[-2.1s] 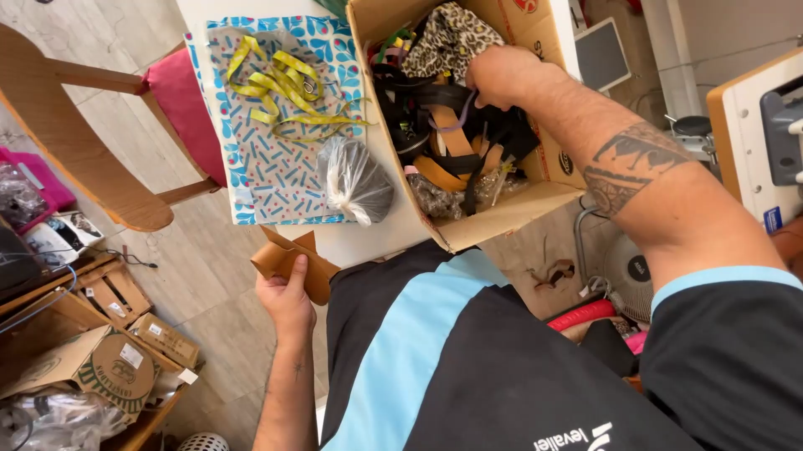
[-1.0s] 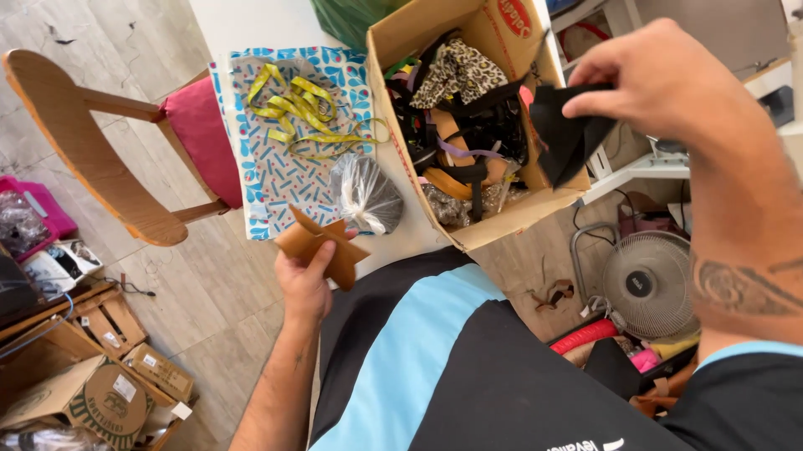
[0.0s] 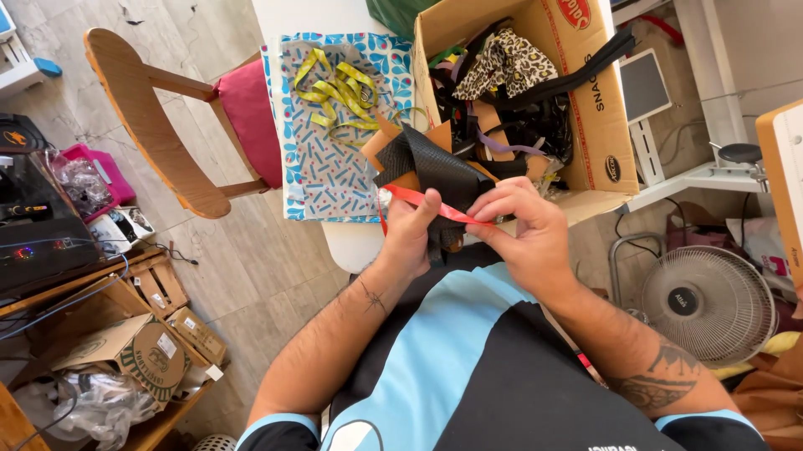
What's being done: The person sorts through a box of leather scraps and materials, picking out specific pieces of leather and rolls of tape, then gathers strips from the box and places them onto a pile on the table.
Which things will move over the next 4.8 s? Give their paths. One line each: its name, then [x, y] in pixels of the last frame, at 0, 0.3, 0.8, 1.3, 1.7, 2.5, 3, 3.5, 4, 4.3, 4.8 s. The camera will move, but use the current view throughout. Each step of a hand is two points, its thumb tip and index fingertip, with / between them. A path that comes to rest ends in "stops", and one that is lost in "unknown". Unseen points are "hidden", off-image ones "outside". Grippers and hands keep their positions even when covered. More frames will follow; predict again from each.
tan leather scraps: [397, 150] [399, 157] [343, 201] [323, 218] [323, 217] [320, 233] [313, 246] [318, 216] [311, 140] [210, 226] [140, 394]
black textured leather piece: [429, 173] [425, 180] [368, 205] [349, 220] [349, 221] [347, 236] [342, 246] [350, 212] [351, 134] [252, 221] [173, 376]
red ribbon strip: [433, 207] [517, 159] [513, 63] [513, 63] [513, 63] [513, 63] [513, 63] [513, 63] [513, 63] [513, 63] hidden
small black leather scrap: hidden hidden hidden hidden hidden hidden hidden hidden [367, 299] [351, 317] [249, 300]
black zipper tape: [577, 75] [577, 75] [577, 75] [611, 90] [583, 119] [545, 120] [522, 120] [522, 120] [522, 120] [522, 120] hidden
tan zipper tape: [482, 170] [482, 170] [482, 170] [522, 130] [531, 110] [479, 135] [479, 135] [470, 132] [480, 128] stops
left hand: [429, 201]/[434, 201] [454, 204]/[434, 170] [395, 215]/[394, 198] [375, 230]/[365, 212] [375, 230]/[367, 214] [370, 243]/[366, 229] [375, 248]/[351, 231] [370, 218]/[358, 201] [375, 146]/[343, 129] [273, 220]/[238, 212] [178, 371]/[163, 374]
right hand: [461, 223]/[477, 223] [609, 135]/[621, 142] [501, 200]/[490, 143] [523, 118]/[522, 112] [529, 73]/[530, 74] [560, 112]/[559, 123] [505, 166]/[477, 160] [513, 155]/[492, 129] [376, 289]/[367, 289] [357, 307]/[353, 311] [250, 293]/[251, 290]

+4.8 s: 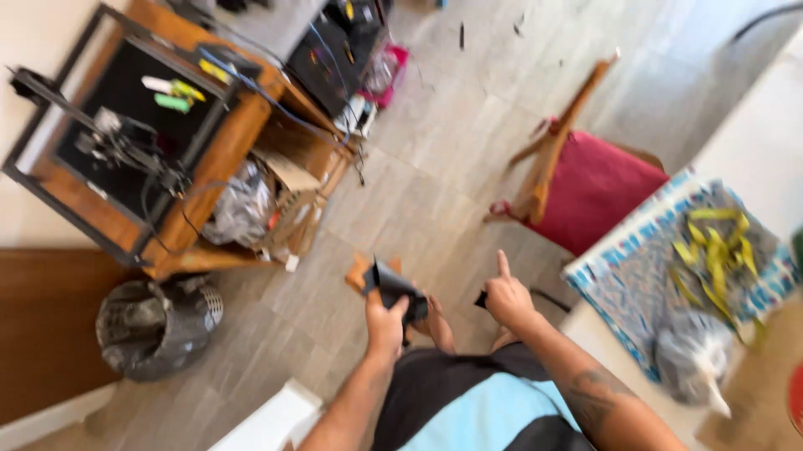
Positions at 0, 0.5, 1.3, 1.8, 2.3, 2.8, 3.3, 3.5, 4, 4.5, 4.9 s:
tan leather scraps: [366, 274] [423, 121] outside outside outside outside outside outside outside hidden hidden
black textured leather piece: [394, 288] [442, 149] outside outside outside outside outside outside outside hidden hidden
small black leather scrap: [483, 299] [450, 128] hidden hidden hidden hidden hidden hidden hidden hidden hidden
left hand: [408, 293]/[393, 280] [443, 150]/[445, 124] outside outside outside outside outside outside outside outside/[728, 0] [566, 48]/[559, 67]
right hand: [496, 298]/[490, 295] [453, 127]/[462, 123] outside outside outside outside outside outside outside outside [488, 41]/[489, 50]

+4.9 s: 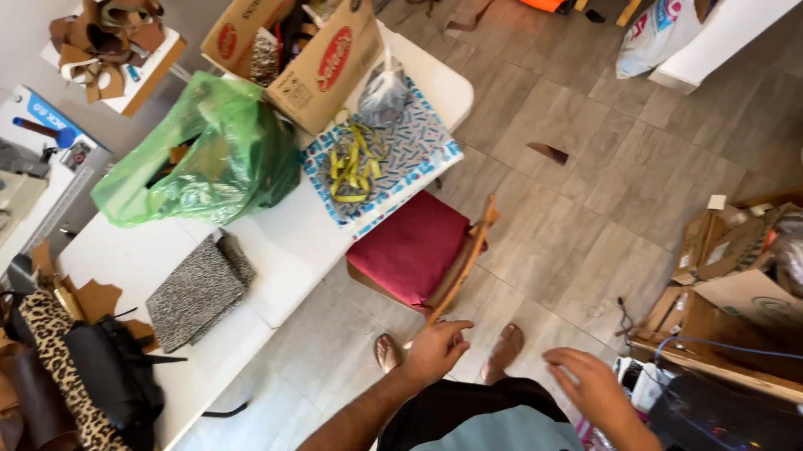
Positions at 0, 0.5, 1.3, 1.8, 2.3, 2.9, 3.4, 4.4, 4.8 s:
tan zipper tape: [313, 52] [313, 52] [313, 52] [313, 52] [313, 52] [313, 52] [306, 25] outside [250, 1]
left hand: [467, 343]/[473, 325] [557, 262]/[564, 244] [499, 33]/[494, 22] outside [289, 8]/[290, 14] outside outside outside unknown
right hand: [547, 369]/[544, 359] [649, 246]/[639, 244] [634, 55]/[627, 56] outside outside outside outside/[289, 1] outside outside

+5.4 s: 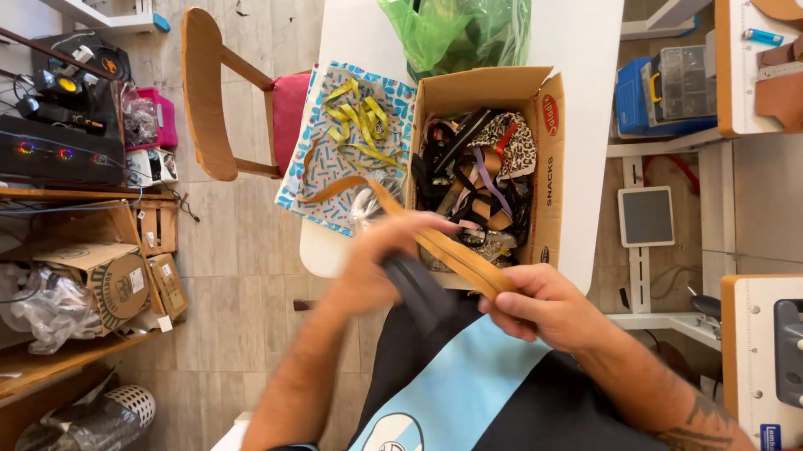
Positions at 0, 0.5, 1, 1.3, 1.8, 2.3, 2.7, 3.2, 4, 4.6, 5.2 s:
black zipper tape: [414, 286] [479, 369] [417, 198] [461, 309] [398, 229] [480, 240] [475, 224] [468, 204] [460, 200] [420, 164] [478, 263]
tan zipper tape: [454, 254] [495, 292] [451, 265] [504, 243] [461, 252] [526, 186] [457, 217] [519, 176] [516, 175] [475, 237] [488, 220]
left hand: [427, 261]/[441, 219] [480, 337]/[480, 337] [420, 205]/[420, 190] [492, 278]/[487, 250] [436, 228]/[426, 223] [494, 275]/[496, 270] [425, 166]/[407, 149] [489, 259]/[489, 209] [480, 234]/[474, 180] [409, 178]/[405, 139] [446, 245]/[442, 242]
right hand: [502, 296]/[492, 312] [507, 254]/[484, 240] [476, 271]/[485, 299] [526, 235]/[506, 248] [475, 275]/[480, 267] [532, 189]/[524, 165] [478, 236]/[494, 249] [525, 184]/[515, 165] [528, 183]/[516, 179] [475, 229]/[480, 253] [510, 206]/[487, 233]

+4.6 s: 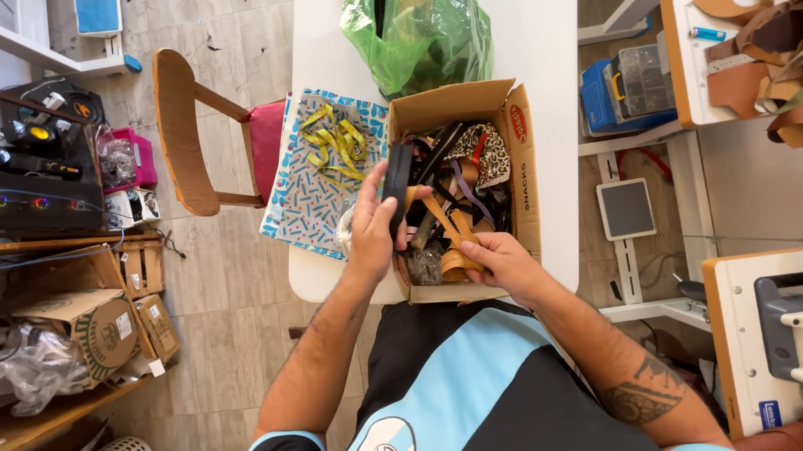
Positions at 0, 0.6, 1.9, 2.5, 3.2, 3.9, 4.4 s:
black zipper tape: [397, 185] [461, 276] [433, 226] [447, 226] [440, 244] [430, 289] [345, 381]
tan zipper tape: [458, 251] [469, 232] [424, 219] [422, 219] [425, 253] [428, 303] [362, 383]
left hand: [388, 200]/[380, 162] [430, 262]/[426, 259] [447, 207]/[436, 191] [460, 214]/[444, 188] [452, 255]/[443, 209] [446, 289]/[448, 264] [338, 377]/[338, 307]
right hand: [458, 243]/[465, 265] [489, 217]/[470, 245] [449, 249]/[467, 214] [469, 262]/[470, 260] [451, 239]/[447, 230] [421, 313]/[427, 293] [342, 393]/[336, 379]

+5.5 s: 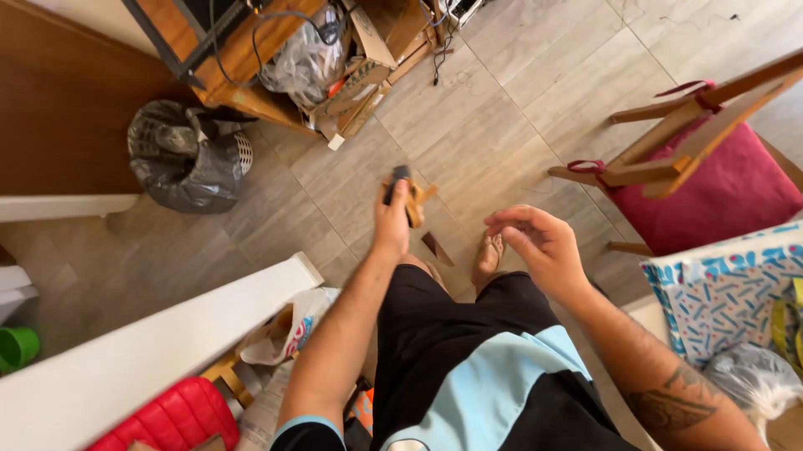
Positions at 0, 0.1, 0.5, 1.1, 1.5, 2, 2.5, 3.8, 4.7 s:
black zipper tape: [399, 185] [369, 158] [347, 73] hidden hidden hidden hidden hidden hidden
tan zipper tape: [415, 200] [386, 171] hidden hidden hidden hidden hidden hidden hidden
left hand: [404, 179]/[405, 178] [373, 153]/[371, 150] [356, 75]/[348, 61] [366, 81]/[356, 66] [449, 136]/[448, 124] [680, 355]/[685, 355] outside outside outside
right hand: [505, 230]/[498, 218] [490, 198]/[483, 188] [461, 192]/[457, 192] [435, 241]/[434, 240] [535, 278]/[533, 272] [713, 432]/[710, 424] outside outside outside

